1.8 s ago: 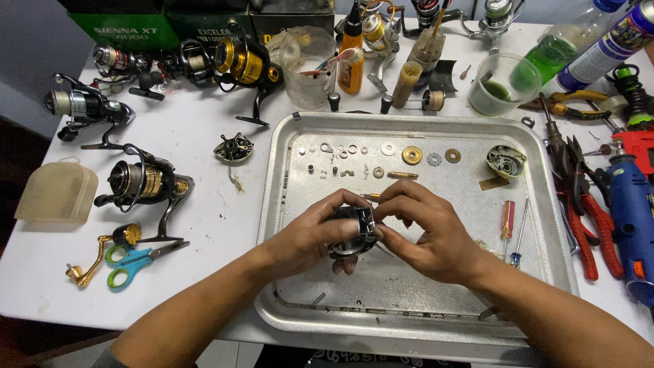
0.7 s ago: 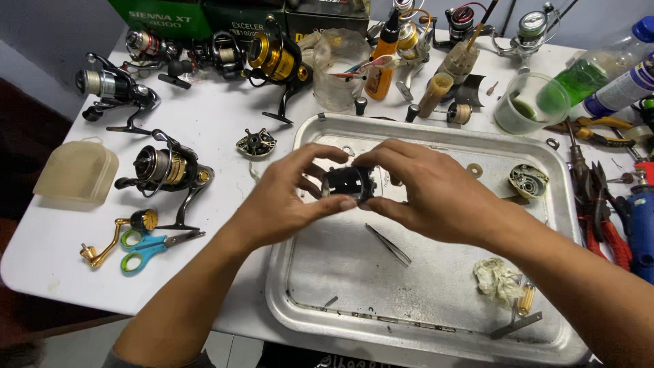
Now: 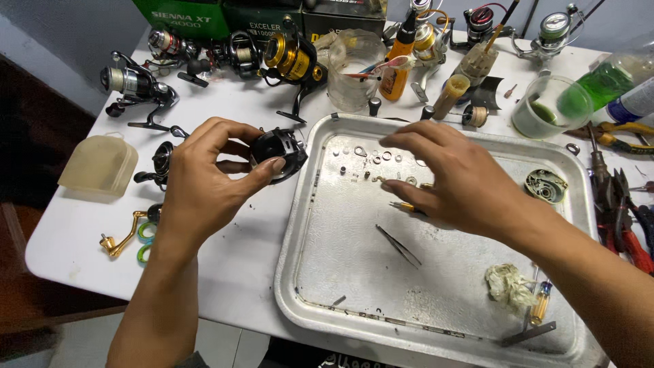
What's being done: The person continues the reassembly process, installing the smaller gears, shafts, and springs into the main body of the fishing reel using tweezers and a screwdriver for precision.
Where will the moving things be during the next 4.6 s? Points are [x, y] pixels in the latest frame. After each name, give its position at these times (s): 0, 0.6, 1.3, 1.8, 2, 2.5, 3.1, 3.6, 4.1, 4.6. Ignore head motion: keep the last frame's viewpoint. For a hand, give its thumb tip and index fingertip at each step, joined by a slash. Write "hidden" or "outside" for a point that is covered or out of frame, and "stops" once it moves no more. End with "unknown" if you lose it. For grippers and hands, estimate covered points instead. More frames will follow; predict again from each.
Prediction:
black reel frame: [279, 154] [348, 192] [349, 200] [349, 200] [349, 200] [348, 200] [370, 209] [348, 200] stops
left hand: [281, 161]/[262, 140] [348, 207]/[349, 177] [343, 215]/[351, 174] [339, 215]/[349, 176] [327, 185]/[329, 154] [337, 214]/[349, 175] [349, 227]/[353, 217] [317, 172]/[311, 151] [267, 120]/[264, 127] [287, 131]/[273, 139]
right hand: [385, 189]/[381, 144] [496, 190]/[494, 173] [471, 200]/[467, 182] [461, 203]/[456, 185] [460, 202]/[455, 183] [428, 205]/[424, 185] [360, 228]/[361, 192] [359, 219]/[354, 179] [369, 215]/[373, 181] [501, 225]/[509, 203]

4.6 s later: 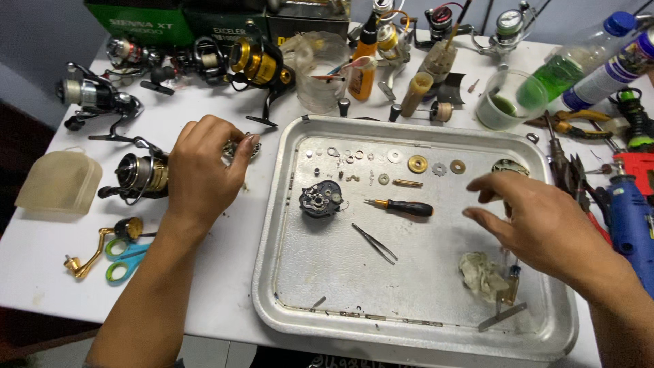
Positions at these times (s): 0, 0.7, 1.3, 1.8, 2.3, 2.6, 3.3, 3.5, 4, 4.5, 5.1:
cream-rimmed reel side cover: [510, 169] [510, 169] [510, 169] [510, 169] [510, 169] [518, 175] [484, 150] [390, 181] [335, 184] [348, 209] [362, 232]
crumpled stained tissue: [482, 275] [404, 217] [403, 226] [455, 230] [467, 228] stops
left hand: [252, 136]/[238, 145] [414, 221]/[405, 204] [407, 227]/[409, 219] [243, 144]/[233, 117] [332, 205]/[334, 182] [322, 210]/[320, 160] [365, 209]/[373, 177] [359, 198]/[381, 151] [300, 151]/[364, 154] [323, 176]/[379, 186] [337, 239]/[381, 203]
right hand: [468, 215]/[474, 194] [416, 225]/[409, 210] [412, 238]/[416, 220] [470, 247]/[462, 227] [537, 163]/[545, 147] [506, 196]/[514, 157] [464, 176]/[482, 134] [369, 211]/[387, 151] [381, 240]/[388, 226] [380, 251]/[386, 240] [381, 244]/[396, 234]

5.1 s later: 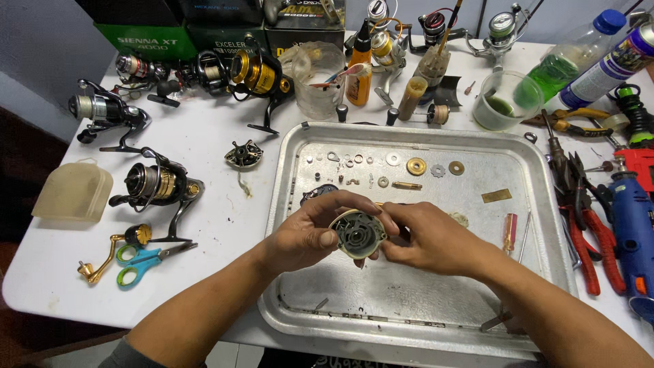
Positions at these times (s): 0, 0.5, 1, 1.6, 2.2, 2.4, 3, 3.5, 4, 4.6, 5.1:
cream-rimmed reel side cover: [358, 232] [354, 224] [346, 195] [361, 218] [359, 217] [360, 216] [360, 217] [360, 214] [359, 215] [339, 212] [358, 233]
crumpled stained tissue: [459, 220] [456, 228] stops
left hand: [334, 239]/[377, 205] [330, 228]/[368, 196] [335, 185]/[359, 171] [353, 220]/[380, 201] [350, 219]/[379, 199] [352, 219]/[379, 200] [351, 219]/[378, 200] [350, 215]/[380, 195] [348, 216]/[377, 197] [365, 213]/[365, 204] [389, 239]/[391, 230]
right hand: [381, 246]/[395, 236] [376, 247]/[383, 236] [455, 256]/[459, 225] [412, 310]/[396, 289] [428, 306]/[432, 300] [432, 316]/[433, 308] [414, 324]/[425, 318] [425, 323]/[423, 325] [412, 326]/[428, 327] [404, 220]/[396, 189] [402, 232]/[401, 194]

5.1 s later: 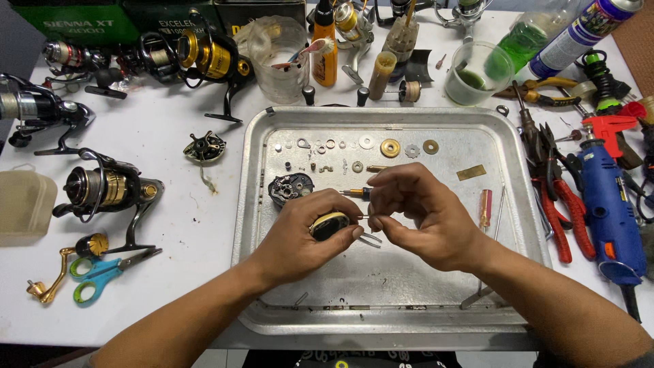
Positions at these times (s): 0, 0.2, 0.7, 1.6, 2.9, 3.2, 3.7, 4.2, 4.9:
cream-rimmed reel side cover: [329, 225] [328, 226] [328, 228] [340, 247] [310, 214] [317, 223] [323, 207] [339, 193] [355, 211]
short grey metal rod: [366, 216] [368, 220] [368, 219] hidden [371, 249] stops
tiny thin metal pin: hidden hidden hidden hidden [362, 213] [357, 216] [365, 196] [363, 194] [359, 210]
left hand: [361, 229]/[363, 219] [359, 228]/[363, 221] [356, 222]/[361, 222] [363, 247]/[364, 248] [340, 206]/[340, 213] [351, 219]/[352, 223] [332, 216]/[350, 196] [345, 186]/[353, 168] [335, 235]/[373, 180]
right hand: [375, 220]/[372, 181] [378, 225]/[374, 195] [375, 227]/[365, 199] [367, 310]/[364, 308] [367, 221]/[372, 217] [366, 225]/[365, 218] [376, 200]/[378, 194] [369, 201]/[375, 191] [367, 218]/[370, 210]

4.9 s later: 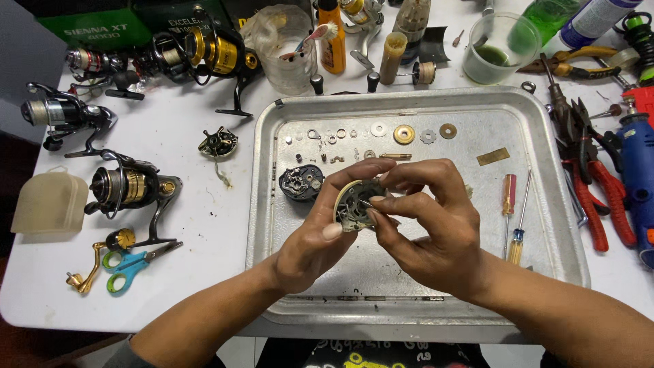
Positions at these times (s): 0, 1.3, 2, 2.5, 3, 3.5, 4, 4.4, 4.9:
cream-rimmed reel side cover: [359, 204] [362, 212] [360, 209] [359, 210] [373, 191] [357, 191] stops
tiny thin metal pin: [366, 202] [365, 207] [366, 205] [369, 199] [373, 193] [376, 187] [372, 186] stops
left hand: [337, 231]/[379, 171] [362, 247]/[379, 185] [369, 232]/[380, 185] [366, 231]/[370, 193] [373, 205]/[383, 163] [350, 179]/[366, 167] [366, 198]/[371, 189] stops
right hand: [375, 211]/[377, 202] [370, 214]/[375, 213] [373, 208]/[380, 208] [371, 215]/[378, 213] [383, 191]/[391, 192] [381, 191]/[386, 186] [380, 195]/[382, 187] [379, 192]/[380, 186] [377, 192]/[374, 189]

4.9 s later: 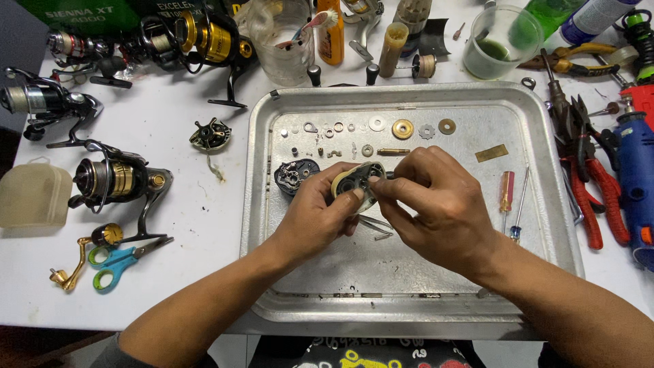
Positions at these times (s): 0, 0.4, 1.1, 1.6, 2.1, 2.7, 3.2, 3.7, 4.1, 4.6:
right hand: [378, 187]/[374, 184] [376, 187]/[369, 182] [371, 187]/[379, 185] [370, 189]/[379, 191] [374, 187]/[377, 189] [378, 187]/[389, 196] [375, 185]/[376, 177] [377, 182]/[379, 177] [376, 185]/[380, 183] [376, 182]/[382, 181]

